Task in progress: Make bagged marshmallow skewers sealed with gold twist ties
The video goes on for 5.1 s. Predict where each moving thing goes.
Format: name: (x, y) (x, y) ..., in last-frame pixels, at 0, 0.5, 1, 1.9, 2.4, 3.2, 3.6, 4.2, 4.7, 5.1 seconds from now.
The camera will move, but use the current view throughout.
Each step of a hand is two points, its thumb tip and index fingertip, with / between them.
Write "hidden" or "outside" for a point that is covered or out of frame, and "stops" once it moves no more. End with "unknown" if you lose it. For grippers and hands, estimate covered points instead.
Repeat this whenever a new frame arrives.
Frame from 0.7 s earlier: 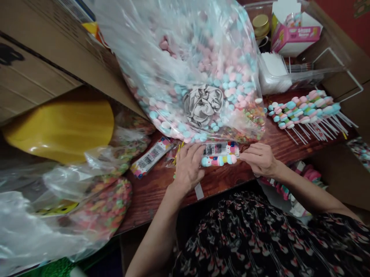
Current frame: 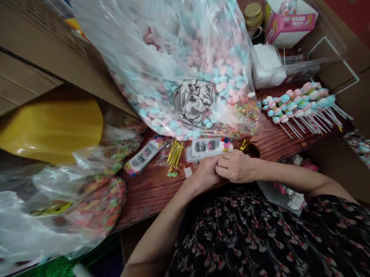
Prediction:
pastel marshmallow skewer: (214, 160) (216, 162) (208, 159) (205, 190) (221, 176) (222, 170) (225, 170) (228, 162) (217, 172) (226, 169)
clear printed candy bag: hidden hidden (209, 160) (205, 191) (221, 176) (221, 171) (225, 171) (228, 162) (216, 173) (226, 170)
gold twist tie: hidden hidden hidden hidden hidden hidden (247, 145) (225, 151) (226, 148) (231, 151)
left hand: (223, 172)/(224, 170) (219, 164)/(223, 165) (212, 155)/(216, 155) (212, 172)/(210, 181) (225, 176)/(223, 178) (229, 158)/(226, 164) (233, 158)/(228, 163) (231, 164)/(232, 166) (223, 160)/(222, 162) (232, 157)/(230, 159)
right hand: (220, 170)/(220, 169) (223, 161)/(218, 160) (208, 168)/(209, 168) (217, 177)/(206, 178) (227, 173)/(229, 172) (260, 137)/(257, 140) (252, 148)/(245, 143) (230, 158)/(232, 160) (263, 144)/(261, 144) (262, 135)/(260, 137)

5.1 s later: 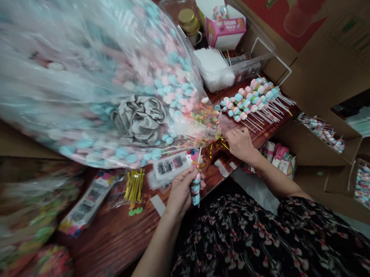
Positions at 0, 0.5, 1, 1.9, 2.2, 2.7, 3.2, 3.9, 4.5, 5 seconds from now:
pastel marshmallow skewer: (196, 187) (191, 186) (197, 187) (176, 194) (179, 198) (181, 189) (178, 212) (181, 241) (178, 239) (174, 238)
clear printed candy bag: (196, 189) (191, 187) (197, 189) (176, 196) (178, 200) (180, 190) (177, 213) (179, 242) (177, 241) (175, 240)
gold twist tie: (198, 165) (193, 164) (204, 163) (193, 168) (181, 176) (185, 178) (189, 189) hidden hidden hidden
left hand: (199, 172)/(199, 173) (195, 173)/(195, 173) (207, 172)/(207, 170) (179, 181)/(182, 175) (181, 183)/(185, 185) (182, 185)/(187, 185) (189, 193)/(190, 198) (196, 246)/(199, 236) (175, 211)/(175, 211) (154, 213)/(147, 191)
right hand: (228, 139)/(226, 140) (227, 139)/(218, 135) (207, 165)/(211, 166) (196, 176)/(191, 179) (183, 179)/(171, 185) (186, 186)/(188, 185) (188, 192)/(196, 189) (199, 231)/(203, 222) (187, 194)/(188, 194) (171, 213)/(182, 212)

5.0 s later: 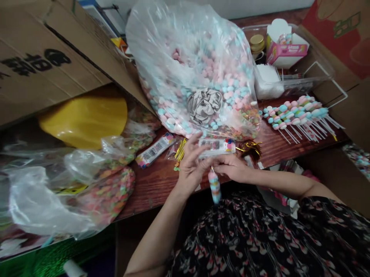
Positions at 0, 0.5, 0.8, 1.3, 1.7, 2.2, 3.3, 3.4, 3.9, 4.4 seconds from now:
pastel marshmallow skewer: (214, 185) (211, 159) (203, 179) (151, 273) hidden hidden hidden hidden hidden hidden
clear printed candy bag: (214, 187) (211, 157) (203, 178) (152, 270) hidden hidden hidden hidden hidden hidden
pastel marshmallow skewer: hidden hidden hidden hidden hidden (275, 124) (241, 148) (240, 149) (236, 152) (233, 153)
left hand: (210, 160)/(208, 146) (201, 182)/(207, 178) (201, 193)/(189, 173) (146, 255)/(148, 251) (223, 152)/(226, 148) (219, 149)/(221, 148) (218, 147)/(218, 150) (218, 147)/(218, 150) (218, 148)/(217, 151) (222, 154)/(222, 149)
right hand: (214, 170)/(220, 173) (213, 176)/(219, 179) (203, 198)/(205, 198) (275, 149)/(271, 148) (288, 139)/(284, 138) (286, 131)/(286, 132) (263, 152)/(259, 152) (262, 152)/(258, 152) (256, 153)/(254, 156) (251, 157)/(248, 160)

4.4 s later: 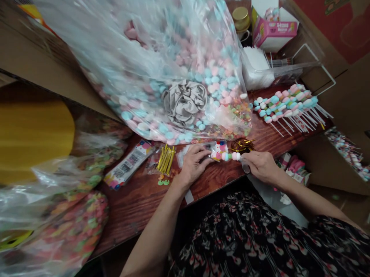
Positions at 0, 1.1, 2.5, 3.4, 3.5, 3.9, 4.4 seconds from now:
pastel marshmallow skewer: (225, 156) (224, 156) (223, 162) (220, 161) (221, 161) (222, 164) (224, 162)
clear printed candy bag: (208, 154) (210, 154) (207, 164) (208, 162) (208, 163) (214, 167) (216, 166)
left hand: (212, 159)/(212, 154) (214, 158)/(216, 151) (206, 168)/(212, 166) (210, 165)/(213, 159) (211, 166)/(214, 162) (226, 176)/(224, 165) (233, 182)/(229, 170)

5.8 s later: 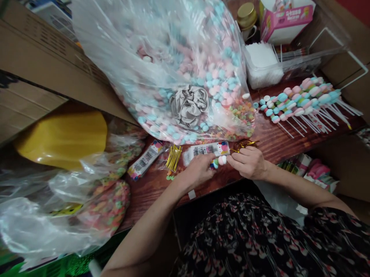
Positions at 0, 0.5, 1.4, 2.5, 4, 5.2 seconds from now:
pastel marshmallow skewer: (214, 163) (218, 173) (211, 169) (201, 175) (206, 182) (197, 184)
clear printed candy bag: (210, 166) (210, 168) (207, 172) (200, 174) (201, 183) (190, 187)
right hand: (233, 162)/(228, 160) (232, 164)/(230, 161) (229, 169)/(224, 167) (216, 182)/(216, 179) (222, 179)/(221, 180) (218, 181)/(216, 183)

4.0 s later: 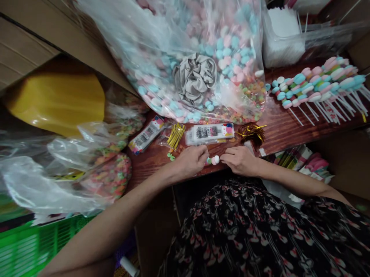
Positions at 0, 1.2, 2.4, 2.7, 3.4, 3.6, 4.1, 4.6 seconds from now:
pastel marshmallow skewer: (208, 161) (199, 162) (199, 164) (197, 164) (196, 166) (198, 164) (200, 166) (205, 167)
clear printed candy bag: (202, 162) (191, 165) (184, 167) (184, 166) (190, 167) (196, 164) (199, 166) (204, 167)
left hand: (207, 154)/(205, 159) (204, 167)/(198, 161) (199, 170)/(200, 174) (200, 170)/(200, 173) (197, 167)/(197, 167) (203, 167)/(200, 168) (207, 170)/(203, 170) (209, 172)/(207, 171)
right hand: (224, 160)/(223, 160) (220, 161)/(218, 163) (219, 165)/(218, 164) (216, 166)/(215, 165) (218, 167)/(213, 167) (217, 170)/(214, 168) (213, 175)/(215, 172) (214, 175)/(217, 173)

